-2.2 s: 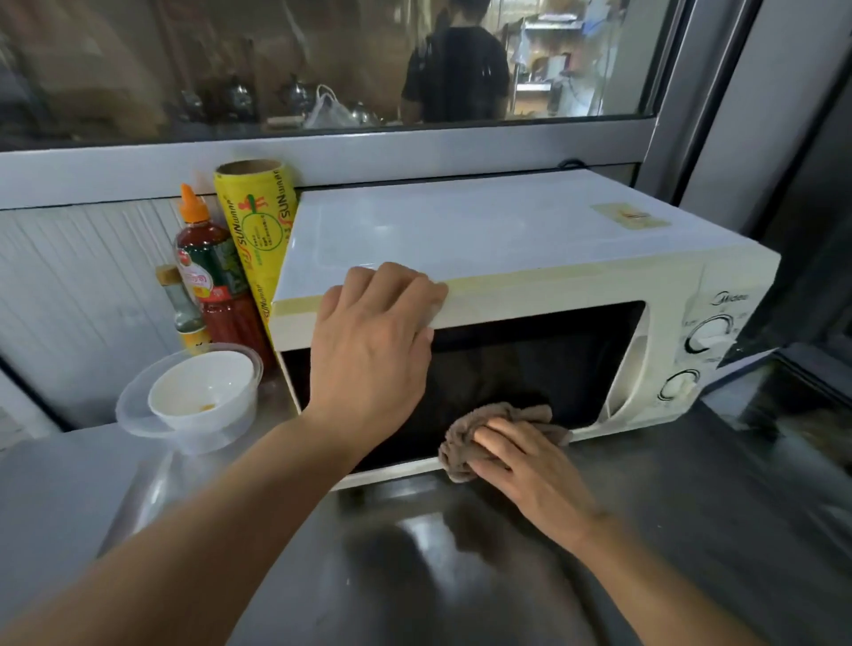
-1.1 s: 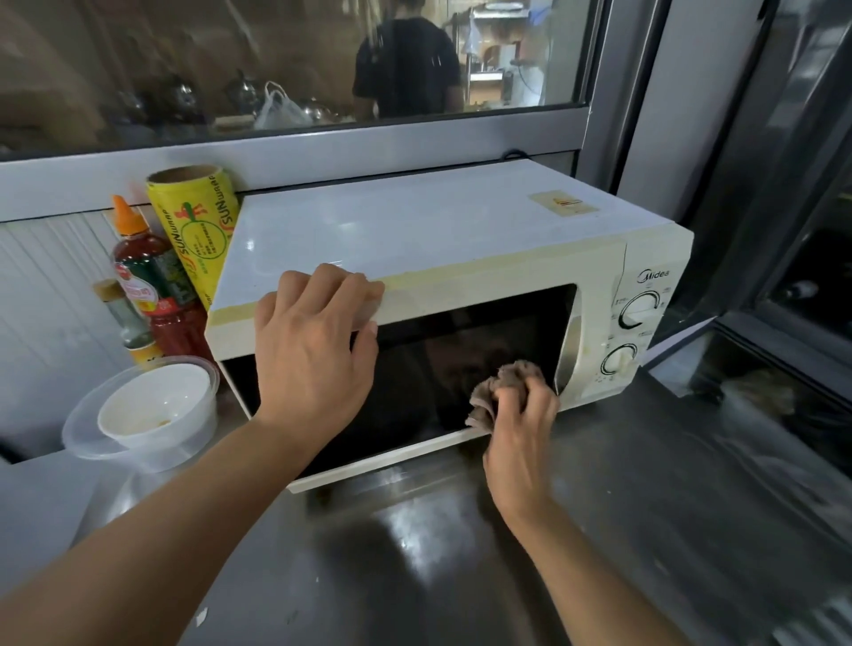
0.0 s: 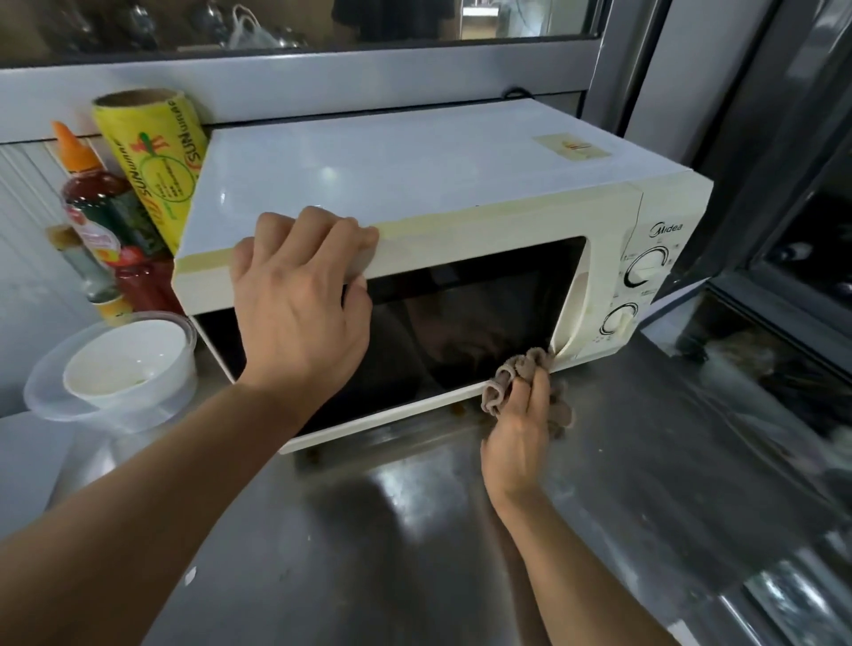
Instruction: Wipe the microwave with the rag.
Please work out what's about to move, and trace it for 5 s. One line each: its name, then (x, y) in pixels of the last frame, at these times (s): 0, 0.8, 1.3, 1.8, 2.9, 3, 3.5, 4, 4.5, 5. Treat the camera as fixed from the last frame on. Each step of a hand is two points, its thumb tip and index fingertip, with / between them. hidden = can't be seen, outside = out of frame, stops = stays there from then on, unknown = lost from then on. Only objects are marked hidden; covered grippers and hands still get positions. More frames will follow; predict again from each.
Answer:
brown rag: (522, 378) (448, 405) (506, 400) (504, 402) (364, 452) (387, 443) (274, 473) (269, 480) (240, 407) (318, 474)
left hand: (342, 285)/(353, 247) (233, 310)/(254, 245) (240, 310)/(253, 249) (241, 310)/(252, 251) (204, 295)/(238, 235) (186, 291)/(217, 240) (171, 288)/(213, 250) (163, 294)/(222, 246) (111, 321)/(214, 237) (70, 381)/(118, 265)
right hand: (504, 410)/(524, 355) (442, 418)/(453, 386) (540, 369)/(543, 369) (551, 364)/(548, 369) (388, 423)/(384, 419) (412, 417)/(410, 408) (311, 448)/(299, 445) (291, 444)/(289, 439) (265, 352)/(259, 354) (325, 401)/(317, 392)

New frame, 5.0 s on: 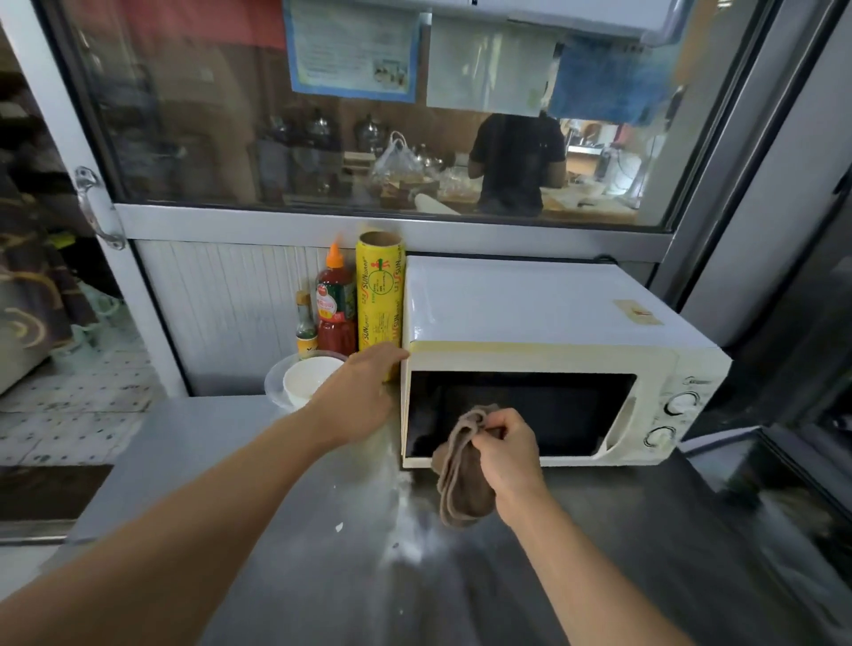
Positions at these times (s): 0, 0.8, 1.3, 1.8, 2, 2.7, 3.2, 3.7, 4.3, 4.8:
brown rag: (465, 466) (411, 436) (363, 348) (348, 334) (375, 293) (411, 331) (419, 310) (419, 315) (410, 324) (413, 319)
left hand: (381, 389)/(407, 343) (272, 427)/(293, 373) (274, 319)/(302, 291) (265, 314)/(298, 295) (283, 307)/(314, 288) (344, 292)/(376, 279) (373, 265)/(402, 251) (394, 262)/(418, 267) (393, 260)/(417, 272) (393, 261)/(416, 274)
right hand: (474, 430)/(473, 423) (421, 386)/(420, 383) (378, 309)/(378, 297) (361, 308)/(378, 281) (384, 279)/(400, 242) (388, 369)/(415, 331) (395, 368)/(409, 305) (397, 366)/(406, 314) (389, 352)/(393, 324) (392, 344)/(400, 313)

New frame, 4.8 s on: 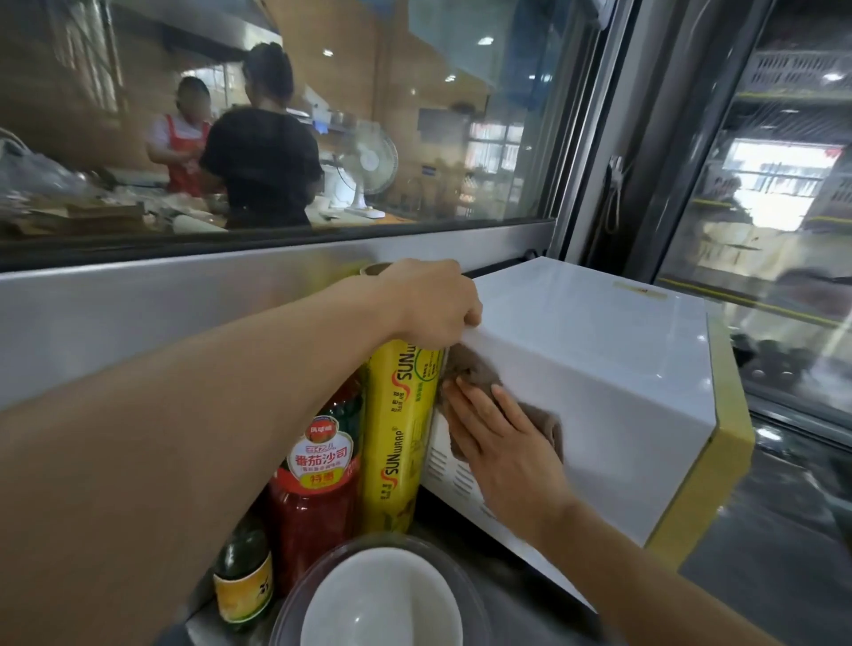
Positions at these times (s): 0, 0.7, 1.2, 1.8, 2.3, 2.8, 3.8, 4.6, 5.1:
brown rag: (490, 397) (509, 473) (547, 467) (620, 478) (697, 445) (600, 512) (492, 484) (530, 518) (543, 524)
left hand: (450, 312)/(481, 322) (452, 311)/(471, 324) (498, 348)/(533, 336) (492, 355)/(520, 332) (486, 371)/(519, 328) (483, 367)/(529, 322) (477, 350)/(540, 325) (483, 357)/(533, 328) (476, 368)/(530, 328)
right hand: (472, 458)/(448, 399) (513, 540)/(492, 502) (545, 542)/(524, 496) (637, 553)/(598, 486) (696, 500)/(670, 438) (612, 572)/(578, 511) (478, 545)/(445, 491) (523, 576)/(479, 531) (546, 584)/(498, 540)

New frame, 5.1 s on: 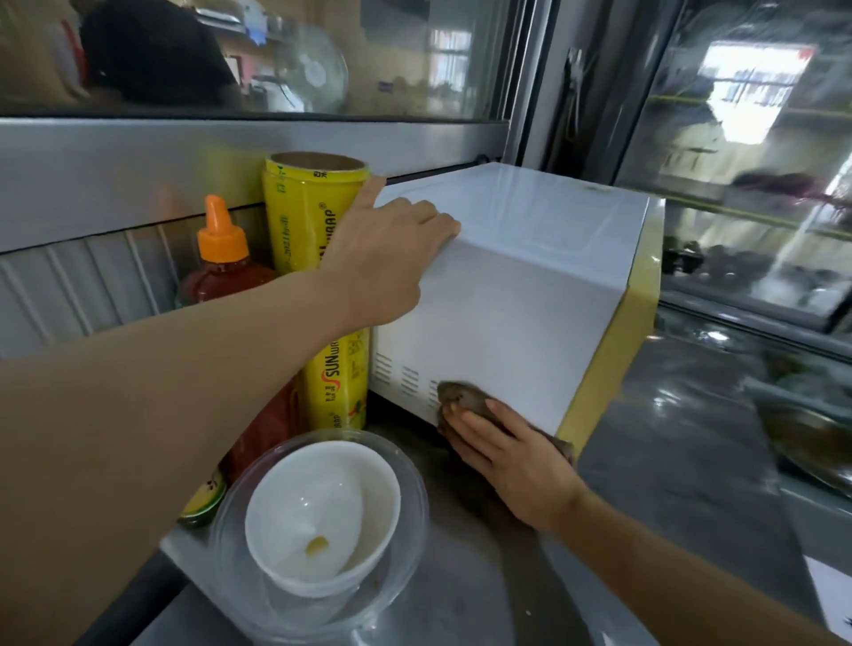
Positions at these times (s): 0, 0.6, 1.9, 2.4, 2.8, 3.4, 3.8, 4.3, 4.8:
brown rag: (482, 410) (561, 347) (692, 507) hidden hidden hidden hidden outside outside
left hand: (401, 260)/(455, 216) (410, 263)/(457, 212) (443, 324)/(487, 241) outside/(792, 403) unknown
right hand: (485, 460)/(441, 428) (577, 407)/(538, 327) (712, 505)/(653, 485) unknown

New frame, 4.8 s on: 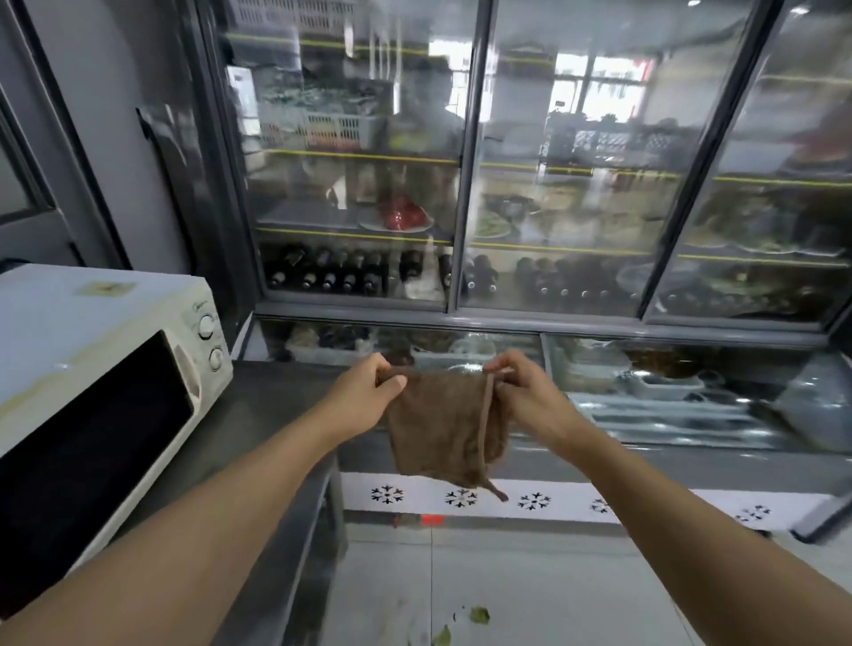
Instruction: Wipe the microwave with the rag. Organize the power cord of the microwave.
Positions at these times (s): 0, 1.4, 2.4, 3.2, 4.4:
brown rag: (445, 426) (406, 351) (390, 498) (328, 554) (325, 555)
left hand: (404, 376)/(397, 386) (384, 355)/(384, 353) (384, 521)/(366, 522) (320, 574)/(320, 563) (384, 516)/(357, 518)
right hand: (495, 385)/(480, 376) (424, 342)/(425, 337) (398, 481)/(393, 469) (334, 535)/(326, 534) (392, 495)/(369, 483)

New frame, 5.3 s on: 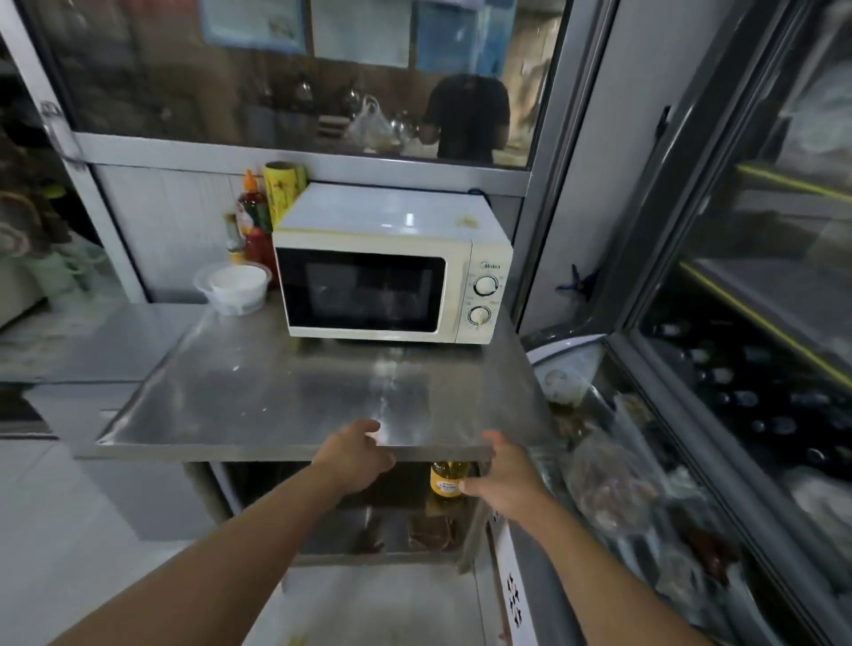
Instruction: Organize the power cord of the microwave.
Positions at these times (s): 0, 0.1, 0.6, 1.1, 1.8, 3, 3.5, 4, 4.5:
left hand: (390, 454)/(377, 422) (383, 439)/(368, 405) (287, 386)/(280, 346) (126, 408)/(130, 360) (137, 411)/(142, 365) (496, 318)/(482, 295) (508, 266)/(502, 251) (544, 236)/(537, 222) (534, 253)/(527, 243)
right hand: (456, 485)/(475, 431) (452, 470)/(472, 415) (387, 414)/(423, 351) (259, 433)/(315, 354) (267, 432)/(333, 350) (533, 336)/(575, 300) (532, 296)/(567, 275) (546, 270)/(568, 255) (539, 278)/(552, 268)

